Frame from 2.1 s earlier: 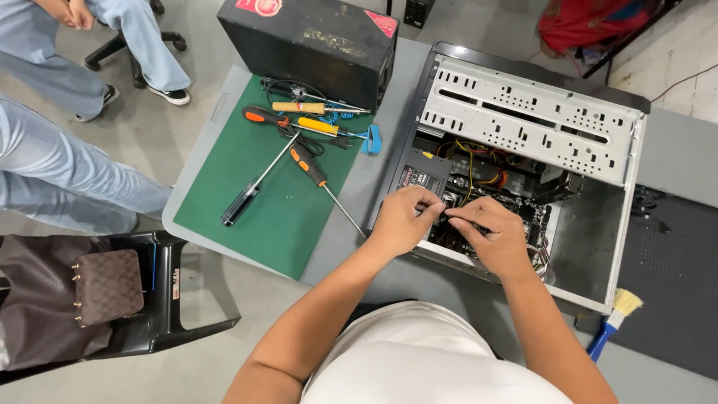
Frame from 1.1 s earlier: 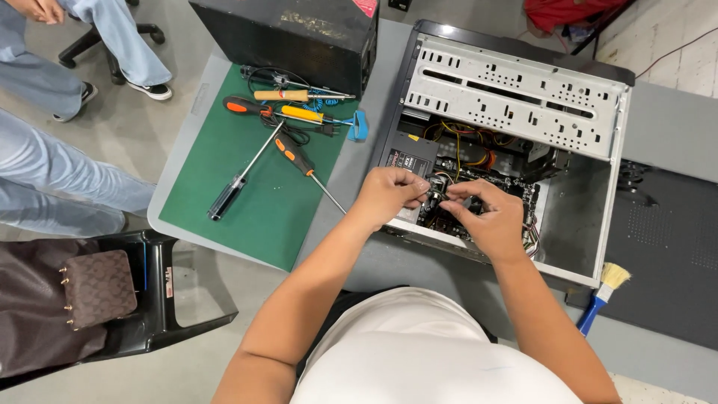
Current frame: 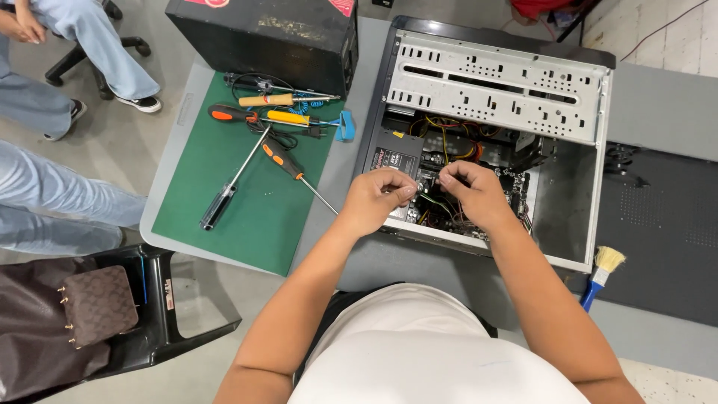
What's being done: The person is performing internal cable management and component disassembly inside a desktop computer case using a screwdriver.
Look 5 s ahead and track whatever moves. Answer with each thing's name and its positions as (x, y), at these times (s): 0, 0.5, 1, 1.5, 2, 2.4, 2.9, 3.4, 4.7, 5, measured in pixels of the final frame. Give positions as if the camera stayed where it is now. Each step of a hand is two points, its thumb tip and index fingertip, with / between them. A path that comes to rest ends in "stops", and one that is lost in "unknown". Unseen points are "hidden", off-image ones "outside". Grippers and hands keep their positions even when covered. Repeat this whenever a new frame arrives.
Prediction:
bunch of thin front-panel wires with black connectors: (435, 201) (435, 197) (436, 196) (428, 191) (429, 188) (430, 188) (433, 191) (503, 185) (578, 150) (572, 157)
left hand: (411, 187)/(412, 188) (408, 184)/(411, 186) (408, 183)/(411, 186) (419, 179)/(421, 179) (421, 178)/(423, 179) (424, 184)/(425, 185) (427, 187)/(427, 188) (491, 157)/(490, 154) (505, 180)/(503, 178) (483, 261)/(480, 266)
right hand: (443, 176)/(438, 182) (440, 190)/(444, 184) (441, 187)/(445, 182) (432, 188)/(434, 188) (433, 186)/(438, 189) (433, 189)/(435, 184) (435, 192)/(434, 189) (497, 162)/(496, 161) (603, 125)/(599, 128) (591, 128)/(586, 134)

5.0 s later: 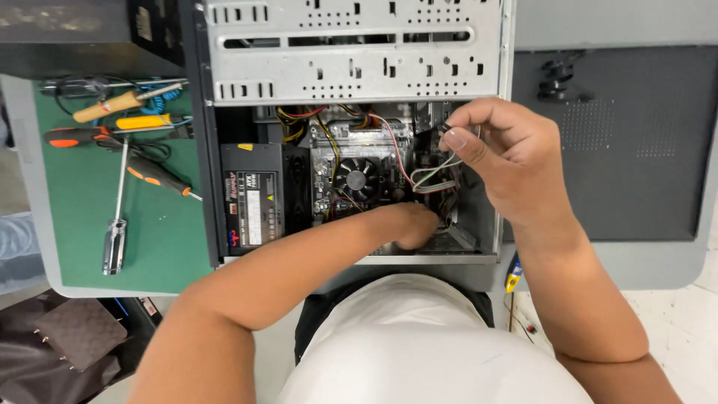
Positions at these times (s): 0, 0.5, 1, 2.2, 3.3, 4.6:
bunch of thin front-panel wires with black connectors: (432, 173) (417, 177) (361, 217) (369, 225) (363, 228) (383, 233)
left hand: (412, 235)/(411, 239) (408, 222)/(402, 226) (352, 223)/(354, 209) (353, 223)/(351, 219) stops
right hand: (448, 131)/(450, 132) (421, 158)/(422, 155) (357, 205)/(354, 208) (364, 216)/(363, 213) (366, 222)/(363, 211) unknown

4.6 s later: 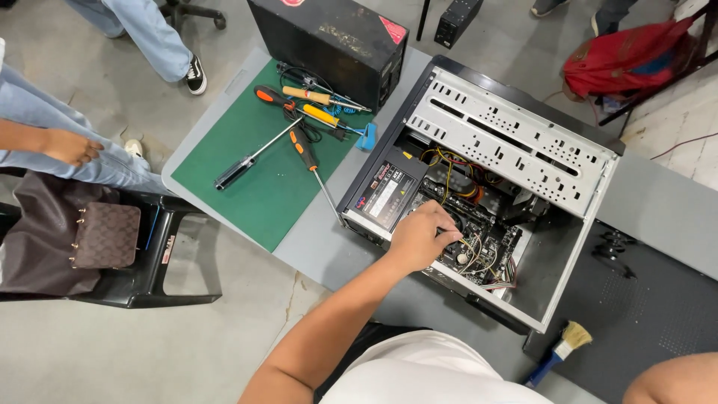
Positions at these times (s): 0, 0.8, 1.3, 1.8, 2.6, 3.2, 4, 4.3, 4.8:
bunch of thin front-panel wires with black connectors: (476, 251) (469, 246) (473, 247) (477, 253) (480, 247) (487, 253) (498, 252) (499, 247) (485, 254)

